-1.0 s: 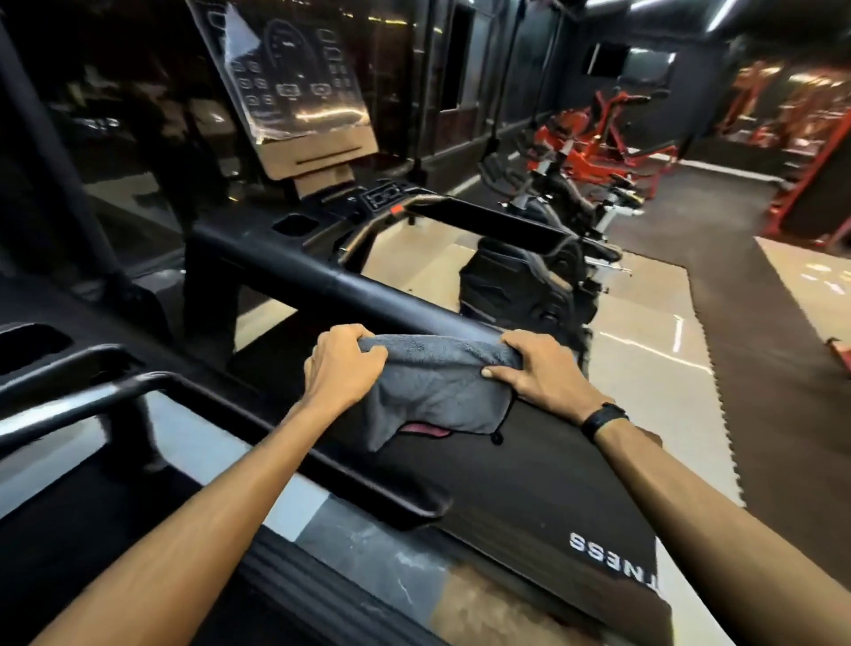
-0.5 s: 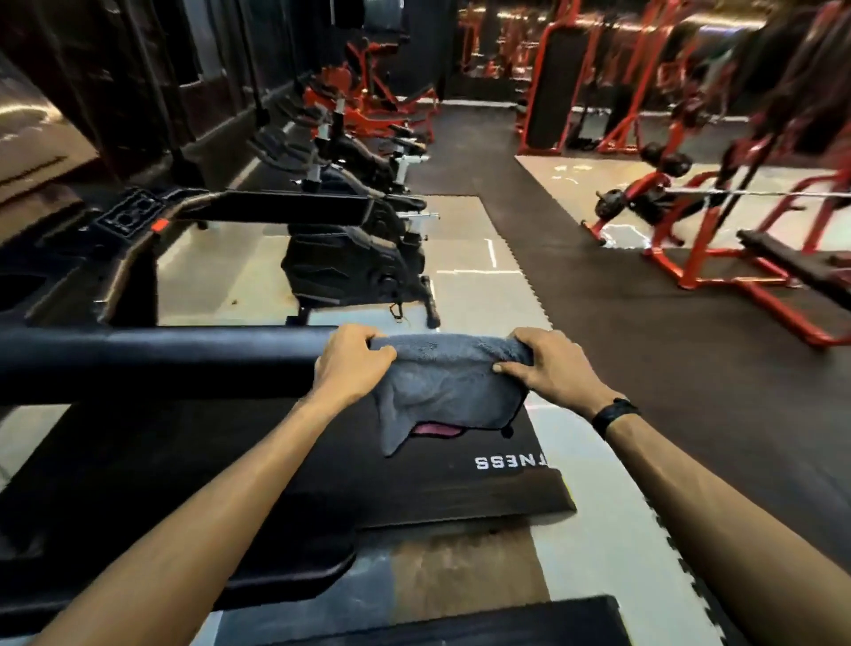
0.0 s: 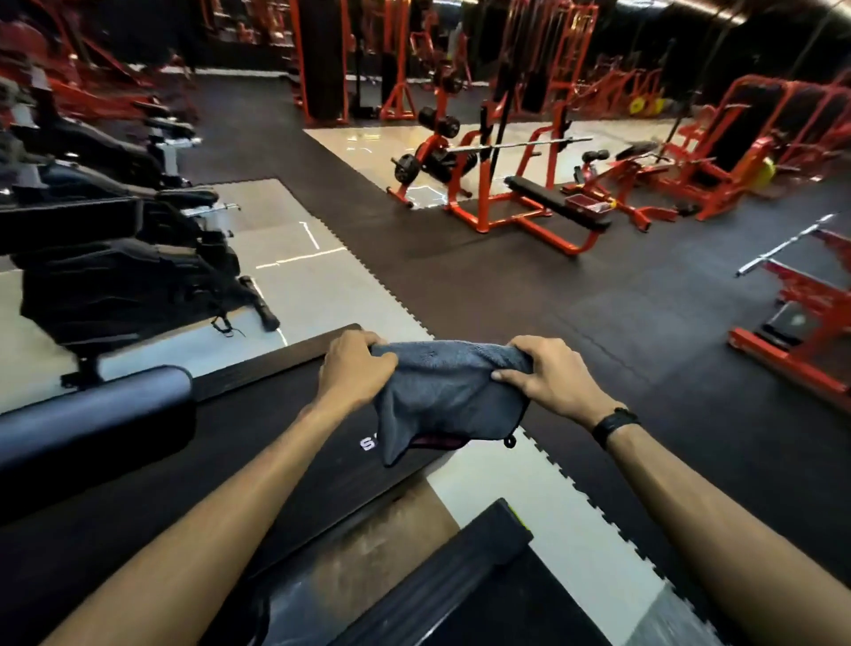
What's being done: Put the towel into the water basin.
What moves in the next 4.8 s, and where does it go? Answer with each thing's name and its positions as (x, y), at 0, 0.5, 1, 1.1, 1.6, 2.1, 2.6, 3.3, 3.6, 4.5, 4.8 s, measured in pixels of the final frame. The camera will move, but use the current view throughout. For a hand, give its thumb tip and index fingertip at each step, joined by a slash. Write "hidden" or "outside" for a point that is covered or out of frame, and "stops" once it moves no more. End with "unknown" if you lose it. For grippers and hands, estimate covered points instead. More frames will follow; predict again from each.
gray towel with pink underside: (448, 394) (647, 392) (790, 376) (805, 361) (767, 289) (747, 267) (726, 251) (696, 200) (689, 189) (633, 173) (625, 177)
left hand: (390, 358)/(390, 369) (594, 348)/(596, 351) (745, 336)/(745, 328) (754, 329)/(756, 319) (737, 262)/(735, 256) (737, 241)/(732, 239) (713, 229)/(710, 228) (687, 184)/(683, 184) (683, 172)/(679, 172) (624, 165)/(622, 165) (614, 168)/(615, 167)
right hand: (498, 373)/(520, 369) (699, 381)/(725, 388) (848, 350)/outside outside (812, 270)/(821, 275) (779, 255)/(790, 259) (748, 238)/(757, 243) (712, 193)/(720, 194) (706, 180)/(712, 183) (644, 169)/(646, 170) (635, 172)/(635, 173)

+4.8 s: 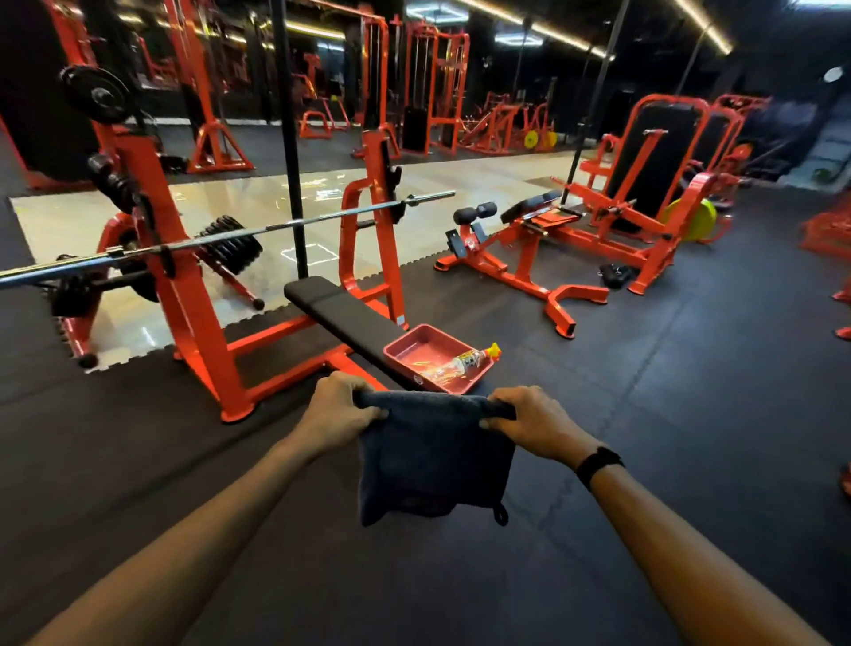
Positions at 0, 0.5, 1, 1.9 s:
gray towel with pink underside: (436, 452) (438, 322) (416, 288) (426, 308)
left hand: (383, 409)/(382, 405) (402, 309)/(401, 304) (397, 273)/(395, 269) (422, 291)/(415, 295)
right hand: (481, 414)/(486, 412) (470, 315)/(476, 309) (446, 287)/(450, 287) (447, 303)/(453, 309)

